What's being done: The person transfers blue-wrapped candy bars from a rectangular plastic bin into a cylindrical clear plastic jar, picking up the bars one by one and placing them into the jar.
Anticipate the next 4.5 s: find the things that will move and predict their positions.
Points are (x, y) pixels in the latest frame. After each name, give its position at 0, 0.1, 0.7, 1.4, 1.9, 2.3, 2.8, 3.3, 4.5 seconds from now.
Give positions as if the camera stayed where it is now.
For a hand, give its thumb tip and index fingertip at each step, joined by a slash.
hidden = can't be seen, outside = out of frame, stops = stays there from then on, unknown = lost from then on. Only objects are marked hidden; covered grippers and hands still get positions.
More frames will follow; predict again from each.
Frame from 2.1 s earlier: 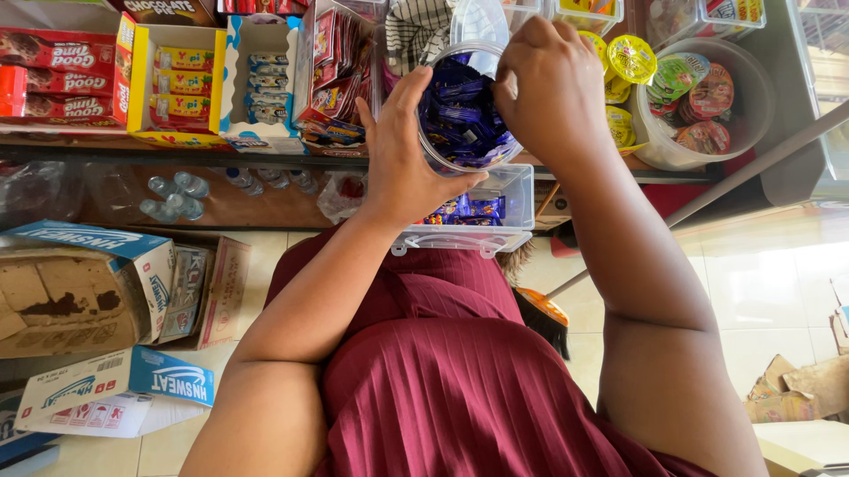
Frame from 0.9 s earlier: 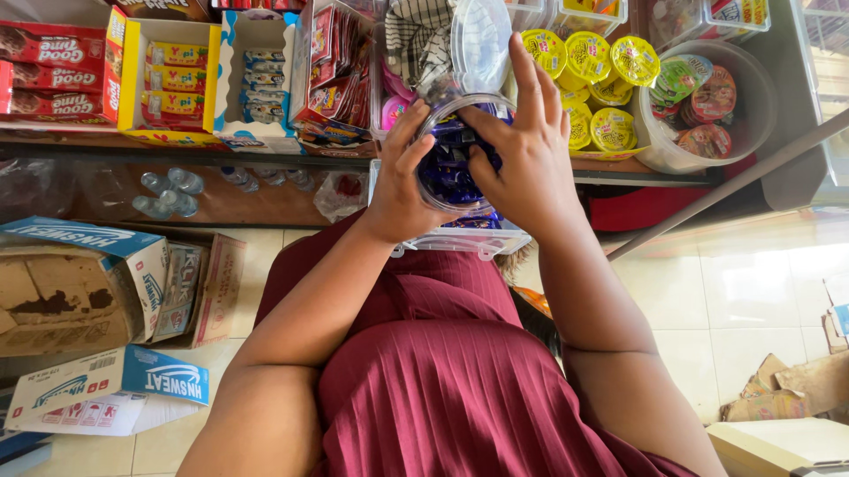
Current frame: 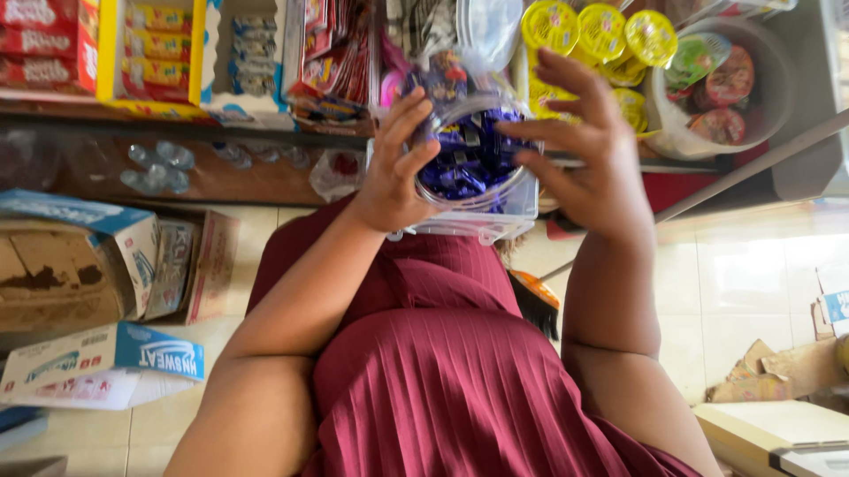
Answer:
clear cylindrical plastic jar: (467, 139) (461, 141) (453, 119) (457, 119) (456, 120) (463, 123) (472, 132) (473, 133) (465, 136)
blue-wrapped candy bar: hidden hidden hidden hidden hidden (588, 171) (523, 125) (550, 131) (495, 106)
left hand: (471, 192)/(433, 142) (467, 191)/(415, 138) (456, 171)/(391, 97) (466, 177)/(402, 104) (467, 176)/(397, 104) (470, 181)/(408, 106) (474, 184)/(428, 113) stops
right hand: (526, 156)/(515, 126) (561, 147)/(559, 137) (419, 171)/(405, 154) (451, 190)/(424, 165) (450, 187)/(444, 155) (603, 180)/(619, 140) (543, 152)/(558, 137) (568, 162)/(580, 146) (488, 129)/(478, 104)

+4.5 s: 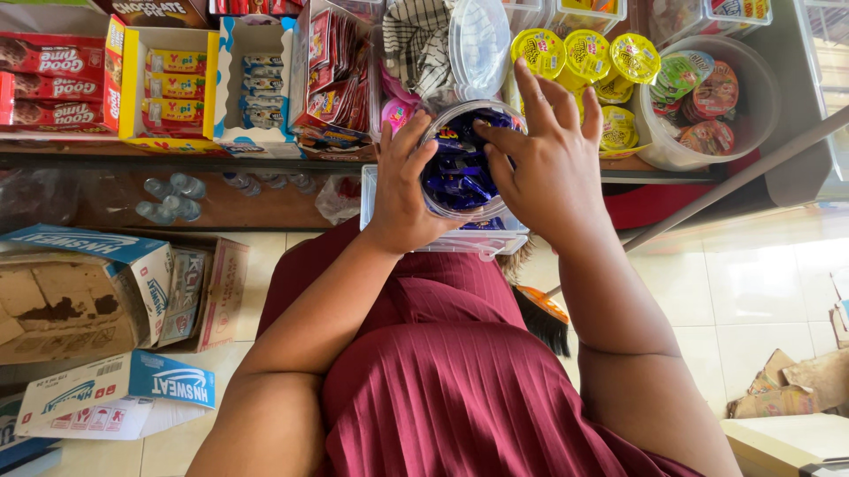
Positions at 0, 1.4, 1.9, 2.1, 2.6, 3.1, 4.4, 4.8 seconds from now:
clear cylindrical plastic jar: (467, 159) (474, 160) (454, 161) (456, 154) (451, 140) (462, 140) (466, 156) (468, 146)
blue-wrapped candy bar: hidden hidden hidden hidden hidden (631, 138) (474, 133) hidden
left hand: (480, 206)/(433, 145) (483, 208)/(444, 142) (450, 202)/(393, 139) (455, 199)/(395, 137) (465, 194)/(385, 124) (472, 200)/(402, 120) (479, 204)/(433, 136) (480, 202)/(417, 127)
right hand: (488, 151)/(478, 129) (496, 141)/(491, 131) (476, 206)/(464, 200) (434, 198)/(416, 171) (483, 217)/(475, 203) (642, 163)/(683, 145) (499, 134)/(479, 124) (532, 156)/(503, 127)

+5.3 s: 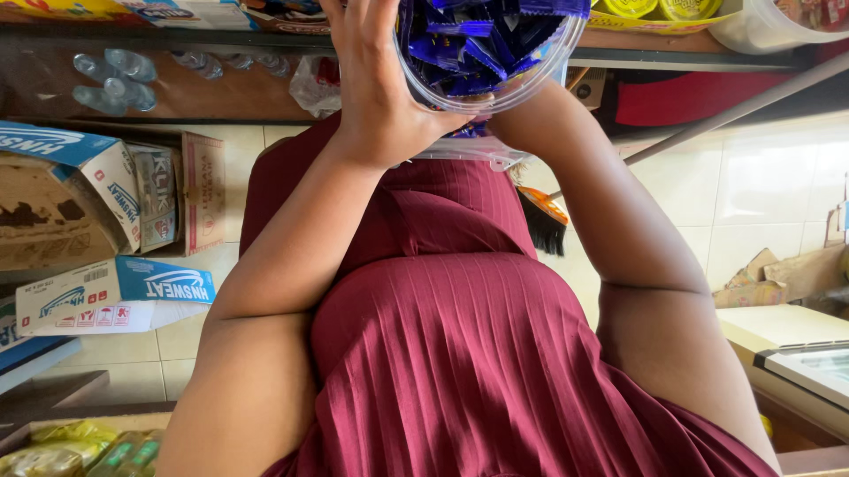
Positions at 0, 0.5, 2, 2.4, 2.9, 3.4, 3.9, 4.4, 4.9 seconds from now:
clear cylindrical plastic jar: (488, 37) (489, 30) (492, 26) (495, 26) (487, 24) (490, 32) (494, 27) (499, 12) (499, 14)
blue-wrapped candy bar: hidden hidden (571, 35) (531, 7) outside (556, 13) (615, 50) (558, 62) (516, 43)
left hand: (465, 102)/outside (467, 99)/outside (485, 109)/(447, 19) (489, 114)/outside (491, 104)/outside (487, 114)/outside (489, 108)/outside (485, 106)/outside (486, 111)/outside
right hand: (481, 108)/(458, 84) (482, 111)/(451, 86) (609, 63)/(618, 47) (555, 61)/(529, 42) (506, 60)/(479, 43) (606, 46)/(572, 24) (640, 56)/(671, 46) (561, 83)/(557, 72) (536, 59)/(515, 33)

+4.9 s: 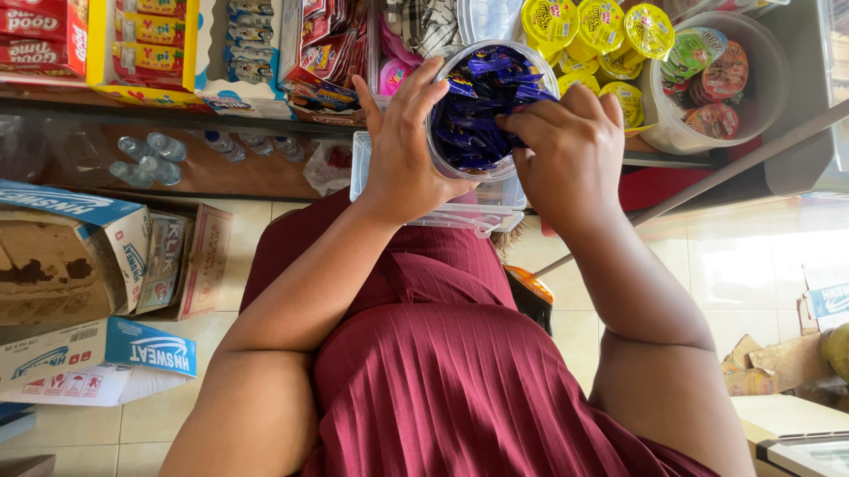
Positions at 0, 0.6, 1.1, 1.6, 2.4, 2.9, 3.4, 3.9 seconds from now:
clear cylindrical plastic jar: (491, 110) (489, 111) (488, 113) (478, 119) (483, 126) (450, 131) (428, 125) (431, 94)
left hand: (481, 179)/(440, 86) (484, 176)/(441, 86) (485, 179)/(446, 90) (486, 181)/(449, 93) (483, 191)/(451, 92) (447, 192)/(365, 98) (435, 169)/(361, 103) (449, 158)/(384, 91)
right hand: (519, 141)/(503, 123) (524, 134)/(521, 133) (513, 127)/(513, 133) (470, 121)/(472, 90) (489, 141)/(478, 120) (503, 188)/(503, 180) (450, 196)/(432, 190) (481, 184)/(476, 176)

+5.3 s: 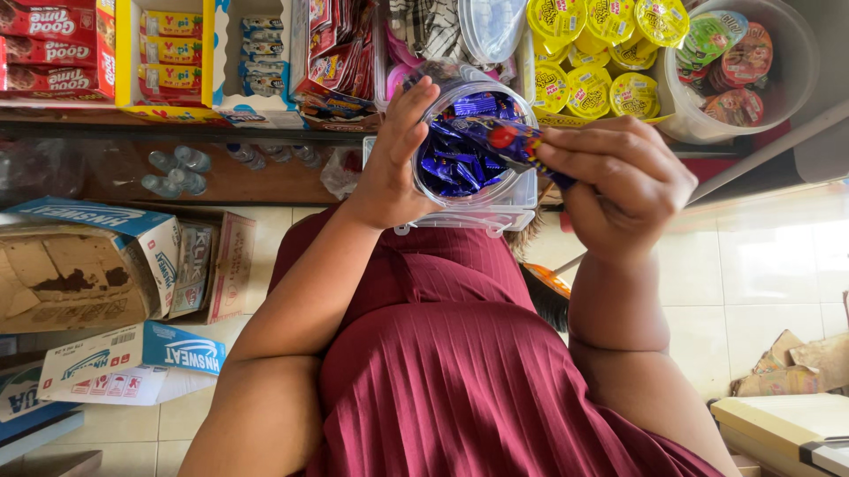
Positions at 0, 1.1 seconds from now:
blue-wrapped candy bar: (511, 142) (485, 187)
left hand: (476, 189)/(426, 128) (479, 192)/(423, 111)
right hand: (563, 164)/(548, 145) (541, 204)/(523, 190)

